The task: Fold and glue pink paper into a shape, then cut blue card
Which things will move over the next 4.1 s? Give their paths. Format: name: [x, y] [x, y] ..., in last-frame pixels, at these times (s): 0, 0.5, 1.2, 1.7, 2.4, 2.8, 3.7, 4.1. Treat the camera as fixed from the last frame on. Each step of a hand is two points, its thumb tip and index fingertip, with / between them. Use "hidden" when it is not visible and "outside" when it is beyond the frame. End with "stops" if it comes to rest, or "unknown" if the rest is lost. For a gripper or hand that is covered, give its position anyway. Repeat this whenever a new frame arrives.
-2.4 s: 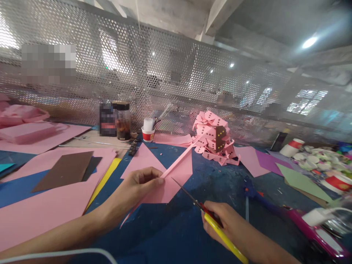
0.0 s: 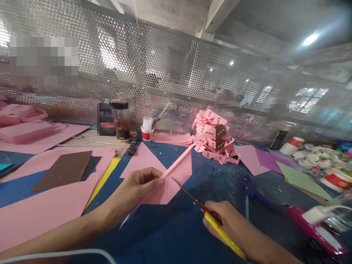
folded pink paper: [168, 182] [168, 182] [168, 182] [166, 173] [169, 191] [170, 202] [171, 218] [171, 220]
red and yellow scissors: [202, 208] [203, 207] [202, 208] [205, 206] [198, 167] stops
left hand: [167, 179]/[163, 185] [167, 179]/[163, 186] [168, 178]/[163, 185] [161, 171]/[158, 177] [169, 188]/[165, 189] [169, 199]/[167, 194] [163, 206]/[168, 210] [161, 206]/[168, 211]
right hand: [208, 225]/[215, 228] [209, 225]/[215, 227] [210, 226]/[215, 230] [210, 221]/[218, 226] [202, 172]/[203, 169] [215, 168]/[211, 167] [188, 214]/[183, 212] [188, 214]/[182, 213]

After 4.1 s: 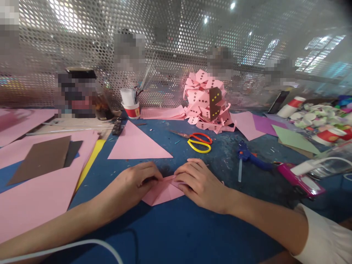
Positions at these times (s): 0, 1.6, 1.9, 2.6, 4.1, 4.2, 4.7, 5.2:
blue hot glue gun: [246, 155] [248, 152] [252, 144] [193, 186] [182, 196] [183, 196] [184, 194] [187, 193]
left hand: [154, 180]/[162, 183] [150, 177]/[156, 184] [147, 180]/[153, 184] [152, 178]/[154, 182] [150, 180]/[154, 182] [149, 180]/[154, 182] [152, 179]/[155, 181] [152, 179]/[155, 181]
right hand: [181, 183]/[175, 183] [253, 158]/[253, 152] [241, 152]/[242, 146] [198, 196]/[191, 187] [189, 200]/[186, 196] [190, 200]/[186, 196] [192, 198]/[186, 193] [195, 196]/[190, 192]

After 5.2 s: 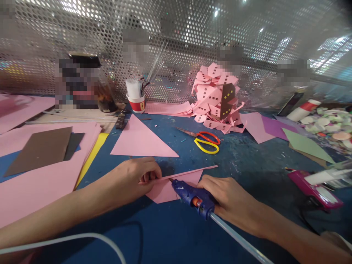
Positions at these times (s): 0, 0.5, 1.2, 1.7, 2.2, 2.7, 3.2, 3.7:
blue hot glue gun: [195, 197] [199, 195] [204, 194] [207, 192] [213, 188] [238, 154] [245, 155] [249, 157]
right hand: [203, 200]/[197, 196] [207, 197]/[204, 197] [213, 197]/[213, 199] [216, 195]/[220, 199] [215, 198]/[211, 191] [240, 163]/[238, 150] [253, 162]/[252, 154] [190, 175]/[180, 175]

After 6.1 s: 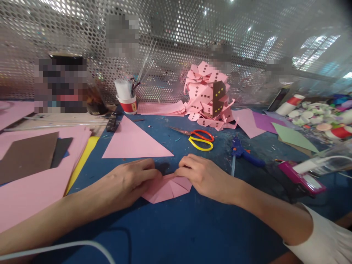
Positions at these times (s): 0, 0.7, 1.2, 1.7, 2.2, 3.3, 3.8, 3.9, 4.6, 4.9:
right hand: [187, 173]/[176, 177] [188, 173]/[171, 177] [186, 173]/[174, 178] [189, 172]/[183, 179] [188, 172]/[178, 176] [185, 173]/[166, 177] [186, 173]/[169, 178] [187, 173]/[169, 177] [186, 173]/[180, 179] [186, 173]/[175, 176]

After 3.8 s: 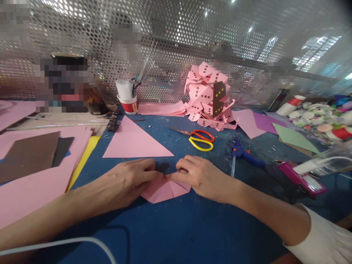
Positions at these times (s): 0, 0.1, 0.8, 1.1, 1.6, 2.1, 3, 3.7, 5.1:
left hand: [149, 178]/[161, 182] [150, 178]/[161, 182] [147, 177]/[155, 185] [147, 177]/[159, 182] [148, 176]/[154, 184] [145, 178]/[148, 186] [149, 179]/[162, 183] [146, 178]/[163, 180] [145, 178]/[149, 185]
right hand: [186, 173]/[169, 177] [187, 173]/[169, 177] [186, 173]/[180, 179] [186, 173]/[175, 176] [186, 172]/[180, 178] [187, 172]/[184, 179] [188, 174]/[169, 177] [187, 173]/[170, 175] [189, 172]/[184, 178]

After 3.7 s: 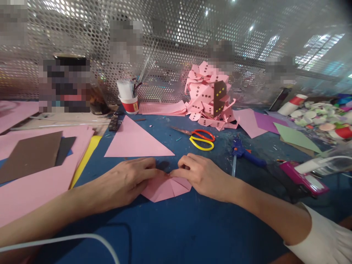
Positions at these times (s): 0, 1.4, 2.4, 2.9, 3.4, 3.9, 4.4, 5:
folded pink paper: [167, 187] [167, 186] [166, 185] [165, 187] [165, 187] [167, 179] [168, 164] [168, 155]
left hand: [147, 177]/[164, 180] [146, 177]/[150, 184] [148, 177]/[147, 180] [145, 179]/[144, 181] [146, 180]/[149, 182] [152, 170]/[154, 172] [152, 156]/[149, 160] [147, 149]/[141, 157]
right hand: [188, 172]/[171, 174] [189, 171]/[184, 177] [186, 168]/[185, 171] [187, 169]/[186, 172] [187, 172]/[185, 173] [188, 168]/[184, 169] [187, 153]/[187, 157] [188, 144]/[189, 148]

